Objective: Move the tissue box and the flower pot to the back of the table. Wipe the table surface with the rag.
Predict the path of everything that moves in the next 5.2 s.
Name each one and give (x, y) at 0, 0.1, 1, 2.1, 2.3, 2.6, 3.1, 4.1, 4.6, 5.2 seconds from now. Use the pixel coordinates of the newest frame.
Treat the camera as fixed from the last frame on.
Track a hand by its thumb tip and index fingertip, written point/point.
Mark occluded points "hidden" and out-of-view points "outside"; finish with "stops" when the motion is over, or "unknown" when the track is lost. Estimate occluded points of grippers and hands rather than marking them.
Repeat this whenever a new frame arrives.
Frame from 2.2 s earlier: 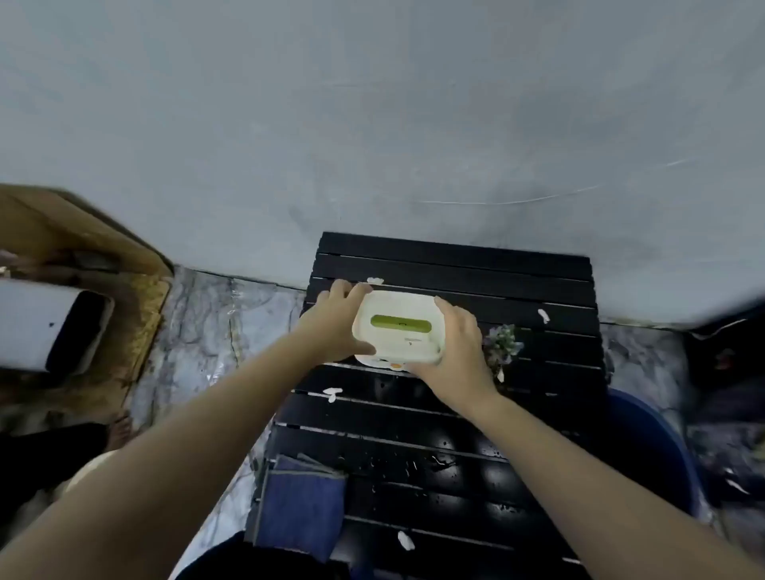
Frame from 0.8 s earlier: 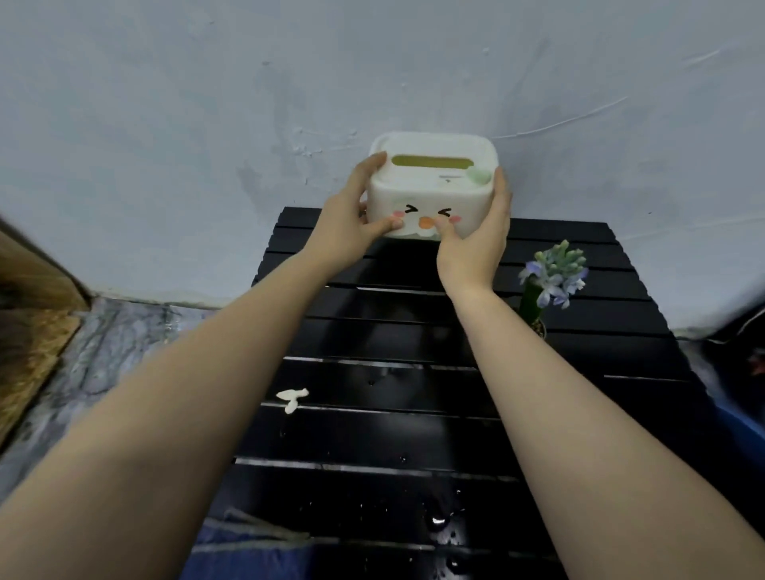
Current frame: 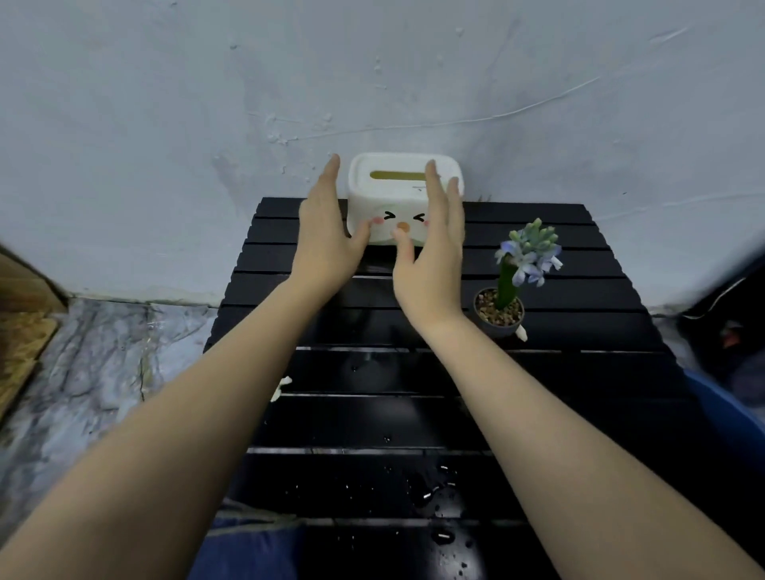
small gray pot with purple flower: (507, 291) (507, 291) (519, 221) (497, 204) stops
blue rag: (245, 547) (245, 547) (245, 547) (245, 547) (245, 547) (227, 544) (406, 423) (328, 361) (404, 316) (298, 323)
left hand: (372, 216)/(332, 163) (365, 220)/(345, 179) (435, 306)/(426, 280) (413, 325)/(405, 294) (320, 518)/(281, 426) outside/(233, 511) (461, 469)/(444, 406) (378, 368)/(354, 356) (391, 317)/(405, 345) (349, 321)/(316, 298)
right hand: (405, 234)/(431, 166) (404, 259)/(422, 198) (478, 256)/(481, 225) (504, 408)/(500, 352) (524, 556)/(528, 461) outside/(547, 503) outside/(546, 500) (536, 529)/(558, 448) stops

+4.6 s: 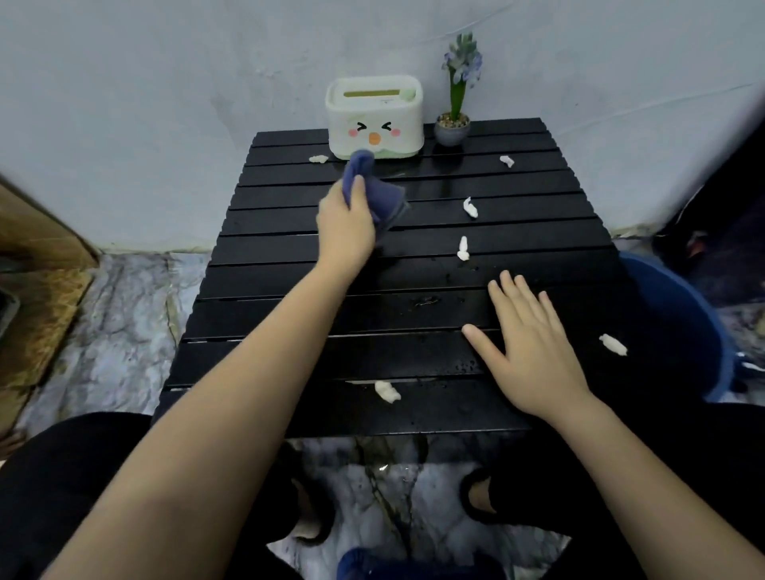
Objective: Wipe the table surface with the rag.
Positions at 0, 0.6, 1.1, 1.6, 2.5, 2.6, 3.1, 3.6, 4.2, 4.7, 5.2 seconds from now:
blue rag: (373, 195) (294, 225) (499, 199) (275, 206) (456, 264) (428, 247) (302, 403) (344, 384) (545, 334) (630, 286) (419, 236)
white paper scrap: (387, 391) (387, 391) (387, 391) (387, 391) (387, 391) (387, 391) (387, 391) (414, 393) hidden hidden hidden
left hand: (356, 180)/(370, 204) (332, 211)/(305, 198) (521, 193)/(517, 204) (267, 182)/(290, 191) (465, 263)/(467, 247) (421, 238)/(424, 234) (310, 391)/(341, 380) (419, 407)/(388, 332) (623, 346)/(602, 290) (695, 251)/(648, 286) (467, 194)/(436, 216)
right hand: (471, 324)/(496, 280) (468, 322)/(493, 280) (473, 320)/(494, 278) (491, 342)/(519, 293) (486, 356)/(521, 303) (488, 354)/(520, 302) (584, 370)/(645, 311) (600, 407)/(685, 351) (640, 389)/(684, 351) (651, 376)/(690, 343) (594, 334)/(643, 296)

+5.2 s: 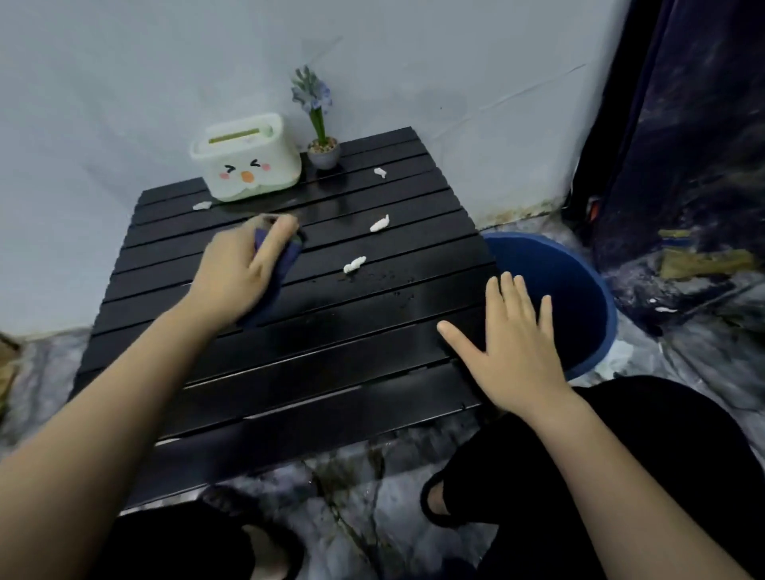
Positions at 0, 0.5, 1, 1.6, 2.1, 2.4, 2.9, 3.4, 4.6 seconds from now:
blue rag: (273, 265) (297, 279) (472, 226) (304, 202) (339, 218) (441, 202) (370, 175) (266, 339) (500, 225)
white paper scrap: (355, 264) (355, 264) (507, 268) hidden hidden hidden hidden hidden hidden
white paper scrap: (380, 224) (380, 224) (380, 224) (380, 224) (380, 224) (495, 220) hidden hidden hidden
left hand: (291, 220)/(287, 243) (326, 292)/(307, 258) (498, 239)/(497, 228) (313, 200)/(316, 204) (380, 224)/(363, 195) (488, 210)/(482, 204) (344, 132)/(369, 138) (279, 348)/(256, 298) (487, 205)/(492, 229)
right hand: (445, 321)/(496, 274) (434, 327)/(492, 282) (434, 323)/(490, 283) (464, 310)/(519, 268) (457, 314)/(517, 276) (457, 313)/(515, 276) (460, 315)/(520, 270) (458, 345)/(522, 285) (458, 344)/(523, 287)

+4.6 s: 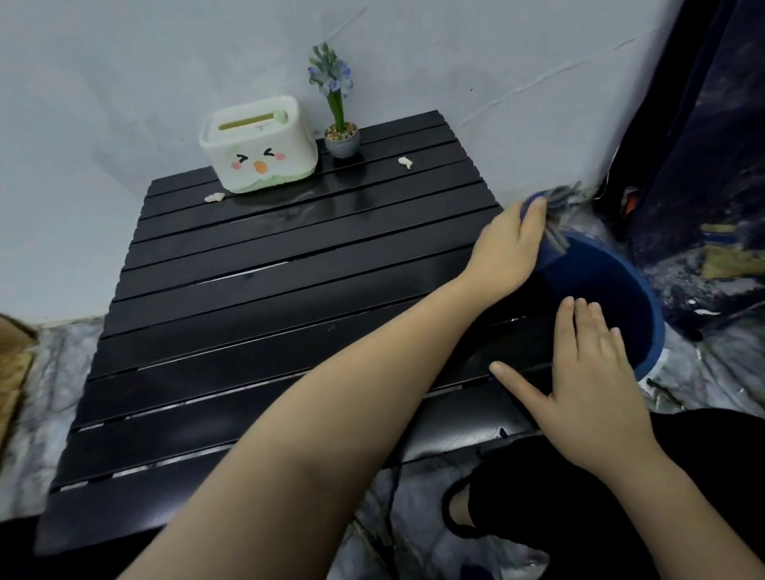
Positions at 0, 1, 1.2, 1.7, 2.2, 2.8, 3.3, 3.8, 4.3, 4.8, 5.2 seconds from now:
small gray pot with purple flower: (341, 124) (341, 124) (341, 124) (341, 124) (341, 124) (339, 122) (381, 88) (425, 52) (441, 57) (426, 53) (421, 60)
blue rag: (546, 227) (415, 403) (480, 371) (548, 291) (401, 198) (291, 216) (388, 189) (367, 153) (462, 200) (366, 144) (453, 166)
white paper scrap: (405, 161) (405, 161) (405, 161) (405, 161) (405, 161) (405, 161) (405, 161) (405, 161) (446, 210) (432, 211) (432, 211)
left hand: (533, 205)/(535, 231) (461, 424)/(449, 349) (532, 395)/(519, 327) (585, 280)/(556, 287) (367, 148)/(412, 168) (299, 212)/(264, 199) (400, 185)/(378, 167) (383, 143)/(361, 132) (452, 193)/(465, 188) (399, 141)/(375, 122) (428, 178)/(461, 165)
right hand: (498, 365)/(570, 299) (557, 346)/(577, 322) (566, 343)/(567, 325) (582, 345)/(557, 330) (481, 225)/(500, 198) (330, 153)/(319, 130) (372, 124)/(361, 100) (413, 93)/(403, 62) (427, 97)/(417, 69) (416, 94)/(405, 66) (410, 102)/(400, 76)

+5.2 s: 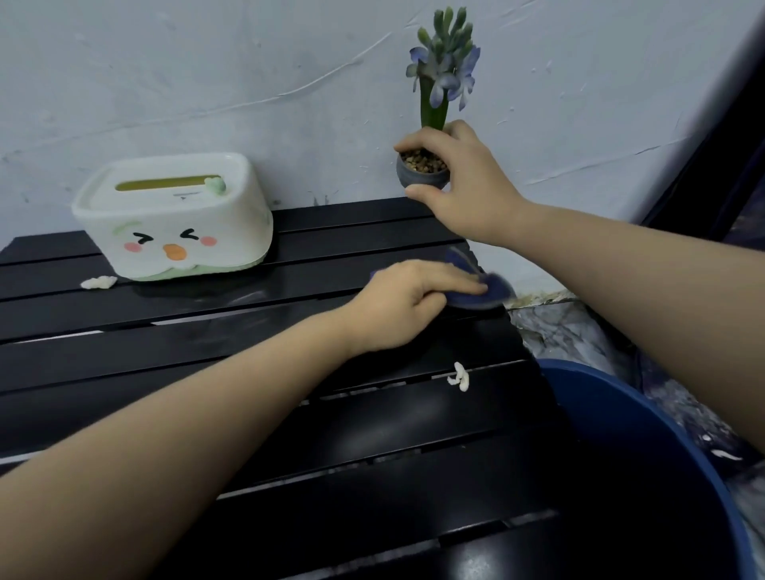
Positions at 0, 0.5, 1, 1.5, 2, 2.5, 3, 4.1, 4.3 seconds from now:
white tissue box with cartoon face: (174, 218) (174, 218) (174, 218) (174, 218) (174, 218) (174, 218) (173, 238) (112, 85) (129, 91)
small gray pot with purple flower: (429, 138) (378, 202) (375, 195) stops
blue rag: (464, 285) (383, 355) (339, 386) (547, 380) (497, 364) outside outside (2, 288) (145, 255)
white paper scrap: (459, 377) (459, 377) (459, 377) (607, 451) hidden hidden hidden hidden hidden
left hand: (427, 297)/(475, 284) (334, 377)/(391, 353) (340, 420)/(324, 331) (576, 397)/(569, 352) (486, 354)/(509, 345) outside (19, 314)/outside (57, 257)/(25, 241) (164, 241)/(162, 219)
right hand: (410, 190)/(400, 153) (357, 251)/(351, 205) outside/(579, 438) outside/(622, 525) outside/(580, 480) (149, 274)/(217, 204) (165, 274)/(210, 186) (107, 136)/(189, 47) (121, 135)/(204, 56)

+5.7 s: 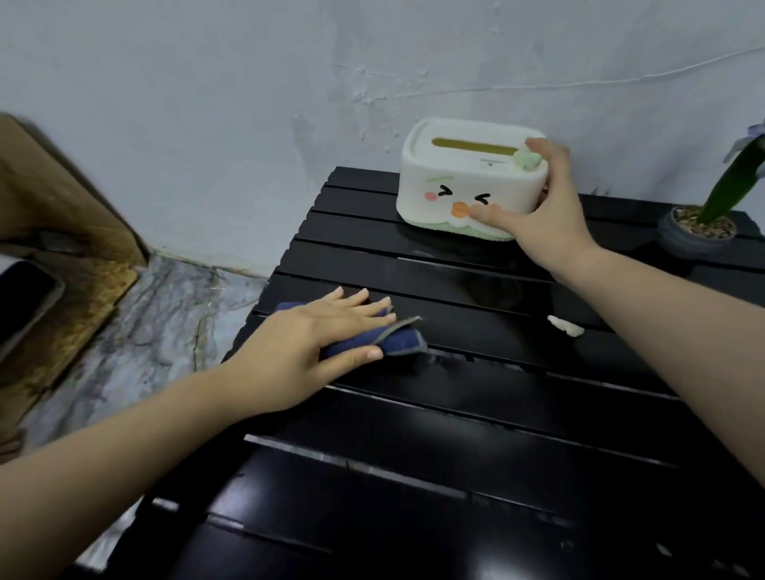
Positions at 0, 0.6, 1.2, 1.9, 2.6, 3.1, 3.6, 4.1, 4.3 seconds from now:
blue rag: (365, 337) (323, 257) (354, 280) outside (686, 505) outside outside outside outside
white paper scrap: (565, 325) (565, 325) (565, 325) outside outside outside hidden hidden hidden
left hand: (378, 350)/(397, 311) (321, 282)/(326, 249) (362, 305)/(343, 264) outside (692, 475)/(711, 464) outside outside outside outside
right hand: (467, 211)/(522, 141) (610, 488)/(644, 406) outside outside outside outside outside outside outside

